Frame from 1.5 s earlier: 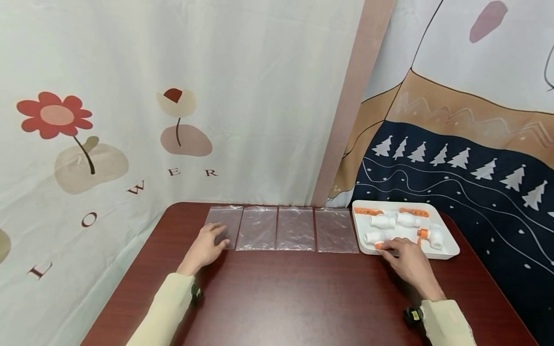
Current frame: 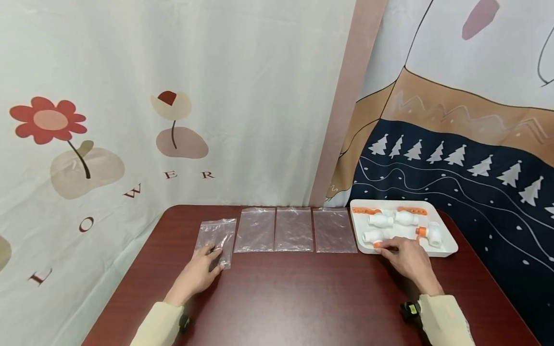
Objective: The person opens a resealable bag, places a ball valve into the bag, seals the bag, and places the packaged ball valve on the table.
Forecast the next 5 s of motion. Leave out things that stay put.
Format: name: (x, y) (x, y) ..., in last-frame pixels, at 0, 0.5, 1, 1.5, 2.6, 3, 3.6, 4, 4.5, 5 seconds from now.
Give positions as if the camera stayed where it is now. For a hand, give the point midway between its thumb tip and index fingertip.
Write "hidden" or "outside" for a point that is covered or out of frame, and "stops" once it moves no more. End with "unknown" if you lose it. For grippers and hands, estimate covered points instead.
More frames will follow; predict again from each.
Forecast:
clear resealable plastic bag: (214, 243) (212, 247) (213, 247) (213, 248) (214, 248) (211, 246) (209, 245) (210, 245) (219, 244) (236, 244)
left hand: (213, 259) (213, 258) (205, 232) (199, 234) (198, 232) (191, 228) (189, 221) (191, 219) (202, 217) (221, 219)

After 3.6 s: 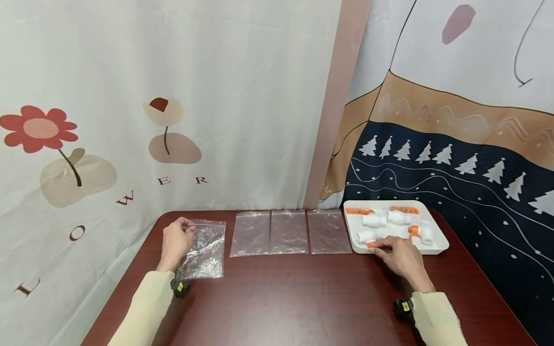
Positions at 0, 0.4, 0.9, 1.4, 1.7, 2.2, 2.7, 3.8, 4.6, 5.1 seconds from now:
clear resealable plastic bag: (203, 250) (205, 249) (214, 248) (231, 248) (244, 247) (264, 251) (280, 259) (303, 269) (303, 269) (306, 265)
left hand: (183, 227) (185, 224) (196, 222) (215, 223) (228, 220) (248, 225) (264, 230) (297, 241) (296, 240) (299, 248)
right hand: (367, 250) (366, 250) (367, 250) (366, 250) (366, 251) (364, 251) (352, 240) (310, 247) (310, 254) (308, 255)

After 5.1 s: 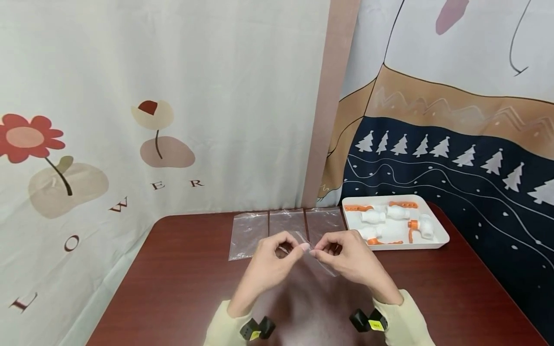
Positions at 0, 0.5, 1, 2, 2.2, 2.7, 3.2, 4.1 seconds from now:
left hand: (297, 250) (305, 255) (302, 256) (299, 260) (298, 259) (297, 256) (298, 257) (270, 259)
right hand: (307, 256) (305, 259) (302, 257) (300, 262) (299, 261) (303, 261) (305, 264) (322, 259)

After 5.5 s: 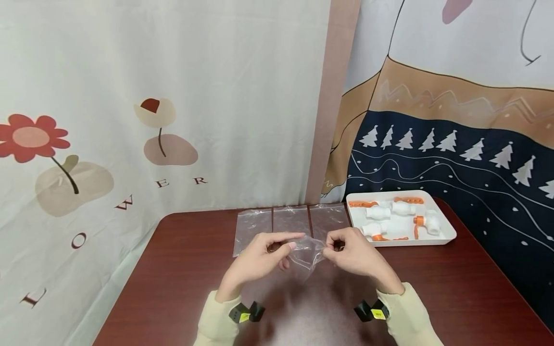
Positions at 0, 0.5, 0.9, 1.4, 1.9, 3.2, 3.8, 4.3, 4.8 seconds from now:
clear resealable plastic bag: (306, 256) (297, 256) stops
white ball valve with orange handle: (377, 231) (377, 231) (377, 231) (377, 231) (377, 231) (374, 230) (375, 224) (372, 222) (366, 219)
left hand: (292, 243) (285, 236) stops
right hand: (323, 255) (315, 248) (330, 236) (346, 228) (357, 230) (361, 228) (364, 217) (365, 213) (359, 209)

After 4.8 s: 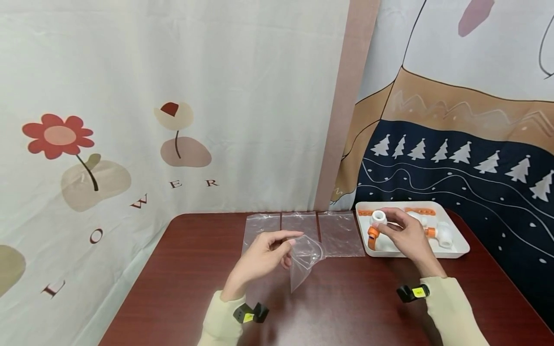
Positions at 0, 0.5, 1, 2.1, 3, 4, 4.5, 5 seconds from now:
white ball valve with orange handle: (377, 224) (368, 221) (359, 219) (337, 229) (317, 246) (312, 250) (310, 253) (308, 255)
right hand: (369, 217) (363, 212) (356, 211) (333, 223) (310, 242) (306, 246) (304, 249) (306, 252)

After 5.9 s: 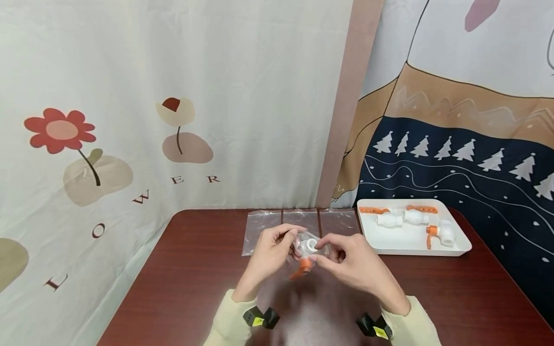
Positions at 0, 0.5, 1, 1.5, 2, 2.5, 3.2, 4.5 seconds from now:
clear resealable plastic bag: (304, 260) (309, 262) (320, 270) (317, 263) (314, 259) (314, 257) (314, 255) (312, 266)
white ball valve with orange handle: (307, 253) (310, 254) (318, 267) (314, 263) (307, 262) (310, 259) (309, 257) (310, 268)
left hand: (295, 232) (298, 232) (301, 244) (291, 248) (290, 242) (289, 234) (290, 237) (306, 245)
right hand: (306, 255) (305, 263) (315, 261) (328, 257) (330, 242) (328, 239) (330, 237) (311, 249)

